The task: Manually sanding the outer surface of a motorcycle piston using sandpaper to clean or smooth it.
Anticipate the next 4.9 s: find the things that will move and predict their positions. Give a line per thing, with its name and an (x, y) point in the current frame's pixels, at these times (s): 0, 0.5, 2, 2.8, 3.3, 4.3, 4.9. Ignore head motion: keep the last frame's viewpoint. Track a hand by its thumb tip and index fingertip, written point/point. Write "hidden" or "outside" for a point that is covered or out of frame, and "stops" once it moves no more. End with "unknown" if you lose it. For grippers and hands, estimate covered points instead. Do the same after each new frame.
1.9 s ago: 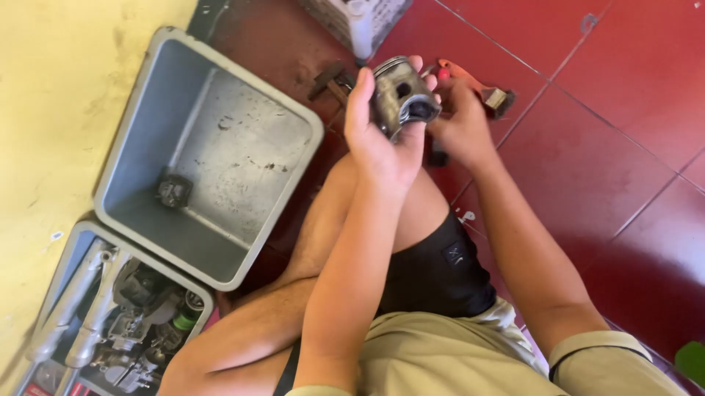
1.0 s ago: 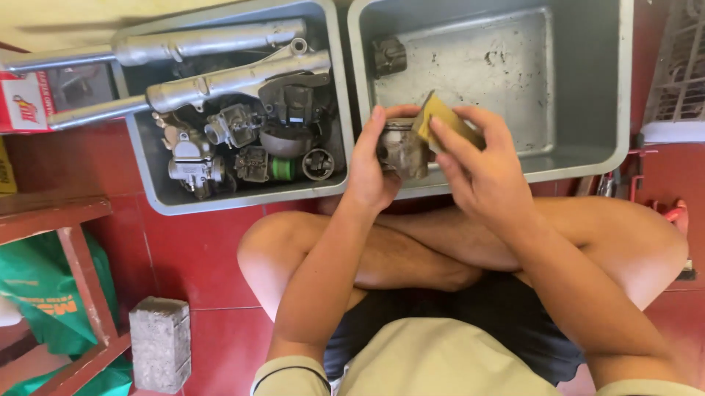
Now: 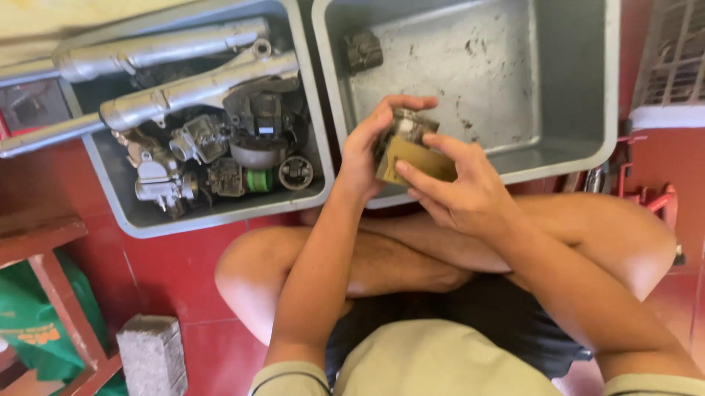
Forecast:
metal motorcycle piston: (405, 132) (399, 123) (390, 132) (391, 128) (400, 122) (393, 121) (391, 126)
folded yellow sandpaper: (415, 163) (411, 149) (430, 122) (424, 129) (410, 141) (401, 153) (416, 122)
left hand: (385, 107)/(416, 102) (378, 120)/(405, 95) (379, 123)/(397, 98) (383, 122)/(403, 94) (383, 121)/(404, 95) (375, 114)/(399, 92) (378, 112)/(403, 92)
right hand: (410, 187)/(398, 166) (390, 190)/(397, 148) (418, 152)/(411, 118) (420, 153)/(409, 125) (404, 167)/(394, 139) (396, 179)/(385, 152) (415, 147)/(404, 118)

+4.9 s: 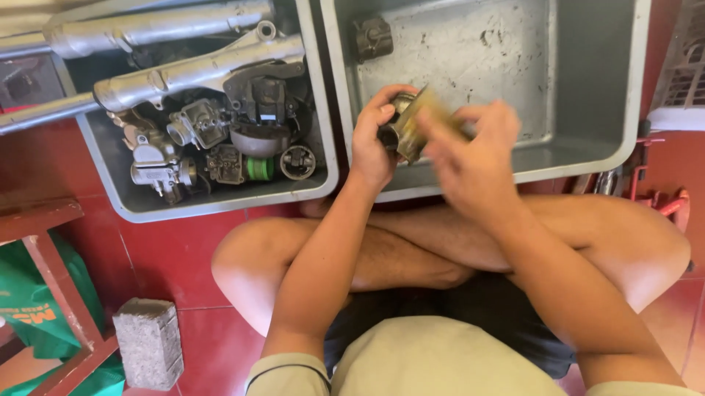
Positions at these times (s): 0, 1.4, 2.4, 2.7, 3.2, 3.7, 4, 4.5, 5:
folded yellow sandpaper: (428, 121) (421, 150) (414, 159) (415, 154) (409, 156) (408, 161) (415, 152) stops
left hand: (389, 109)/(415, 89) (401, 122)/(422, 95) (392, 121)/(415, 96) (394, 120)/(418, 96) (367, 108)/(406, 93) stops
right hand: (426, 146)/(417, 116) (415, 172)/(404, 147) (408, 182)/(396, 158) (412, 176)/(400, 152) (400, 175)/(394, 151) (399, 180)/(390, 157) (410, 173)/(403, 147) stops

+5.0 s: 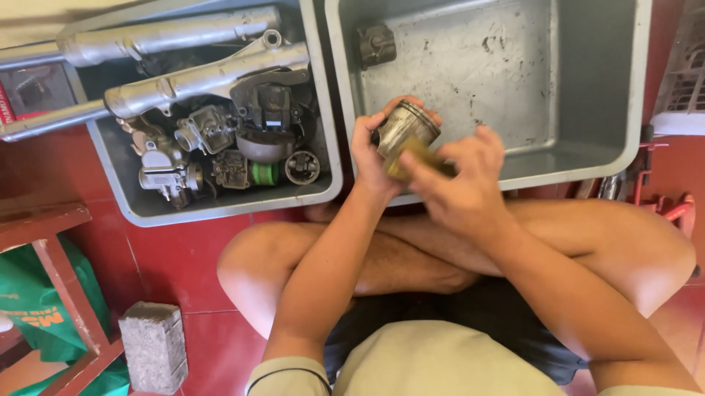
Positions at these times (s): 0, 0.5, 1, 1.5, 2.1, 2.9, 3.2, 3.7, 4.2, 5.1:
folded yellow sandpaper: (418, 161) (417, 166) (421, 158) (417, 163) (438, 130) (452, 116) (454, 127) (442, 131) (450, 126) (449, 122)
left hand: (376, 117)/(416, 103) (372, 116)/(411, 102) (372, 112)/(413, 100) (370, 112)/(409, 103) (362, 116)/(404, 105) (387, 99)/(407, 74) (389, 96)/(406, 80) (392, 97)/(404, 81) (400, 101)/(403, 82) (401, 101)/(407, 83)
right hand: (413, 181)/(406, 156) (409, 184)/(401, 162) (413, 178)/(405, 154) (410, 181)/(402, 158) (417, 166)/(412, 137) (446, 147)/(463, 95) (430, 147)/(446, 95) (422, 153)/(425, 103) (434, 145)/(432, 101) (446, 142)/(426, 113)

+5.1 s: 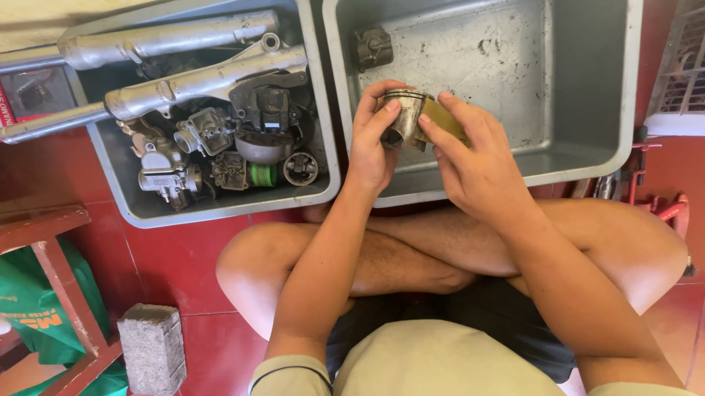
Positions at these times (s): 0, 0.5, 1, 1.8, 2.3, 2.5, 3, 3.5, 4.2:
metal motorcycle piston: (404, 119) (410, 124) (417, 122) (420, 125) (420, 128) (419, 130) (414, 121) (397, 132) (397, 130)
folded yellow sandpaper: (442, 121) (453, 133) (453, 135) (475, 126) (452, 140) (458, 131) (443, 134) (410, 162) (415, 154)
left hand: (395, 101)/(401, 84) (403, 104)/(407, 90) (437, 126)/(415, 94) (453, 133)/(424, 100) (407, 108)/(420, 96) (418, 114)/(423, 97) (403, 122)/(423, 83) (362, 107)/(406, 92) (373, 113)/(407, 96)
right hand: (439, 141)/(419, 113) (444, 142)/(441, 121) (446, 133)/(458, 101) (451, 124)/(460, 116) (433, 121)/(458, 123) (449, 108)/(469, 117) (431, 157)/(426, 117) (406, 187)/(391, 150) (410, 183)/(401, 144)

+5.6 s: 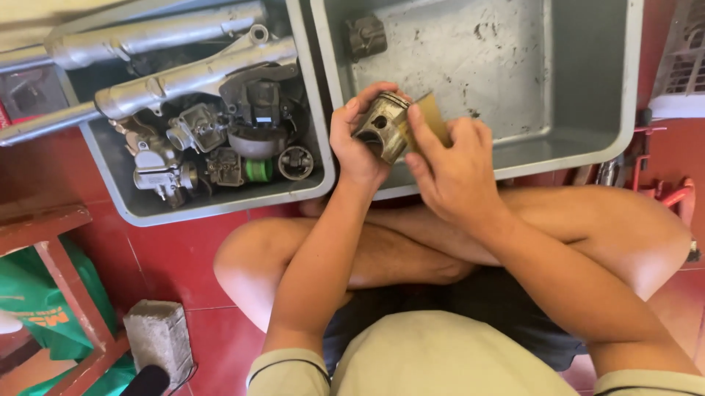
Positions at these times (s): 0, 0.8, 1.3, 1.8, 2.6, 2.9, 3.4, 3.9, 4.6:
metal motorcycle piston: (384, 126) (384, 121) (382, 122) (383, 126) (402, 120) (391, 113) (391, 116) (399, 124) (393, 118)
folded yellow sandpaper: (426, 123) (397, 156) (395, 155) (396, 161) (413, 145) (420, 139) (420, 147) (435, 126) (428, 123)
left hand: (348, 102)/(387, 86) (349, 97)/(387, 86) (348, 98)/(386, 87) (351, 103)/(388, 92) (382, 128)/(382, 89) (386, 98)/(377, 85) (394, 107)/(391, 85) (395, 105)/(393, 86) (394, 99)/(391, 88)
right hand: (408, 155)/(407, 110) (381, 185)/(372, 148) (369, 187)/(372, 142) (380, 187)/(373, 150) (427, 146)/(422, 91) (408, 175)/(406, 121) (420, 203)/(411, 115) (426, 179)/(421, 97) (421, 171)/(410, 101)

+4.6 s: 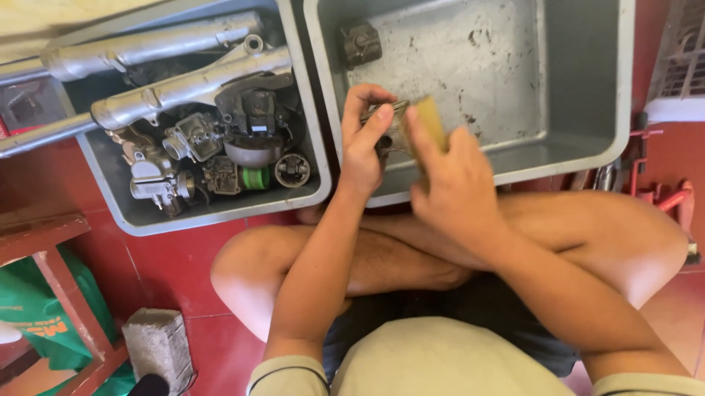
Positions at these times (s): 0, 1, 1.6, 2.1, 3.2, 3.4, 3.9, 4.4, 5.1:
folded yellow sandpaper: (425, 132) (422, 147) (427, 139) (418, 152) (432, 138) (417, 159) (423, 144) (422, 139) (420, 156)
left hand: (390, 109)/(388, 98) (379, 110)/(388, 95) (368, 109)/(385, 102) (370, 112)/(391, 109) (364, 117)/(378, 99) (358, 120)/(369, 98) (348, 119)/(359, 91) (349, 97)/(384, 92) (354, 100)/(378, 107)
right hand: (419, 180)/(406, 111) (418, 190)/(402, 130) (423, 183)/(406, 118) (415, 193)/(397, 135) (422, 183)/(410, 117) (409, 200)/(399, 138) (401, 189)/(404, 123) (414, 184)/(401, 118) (405, 206)/(402, 128)

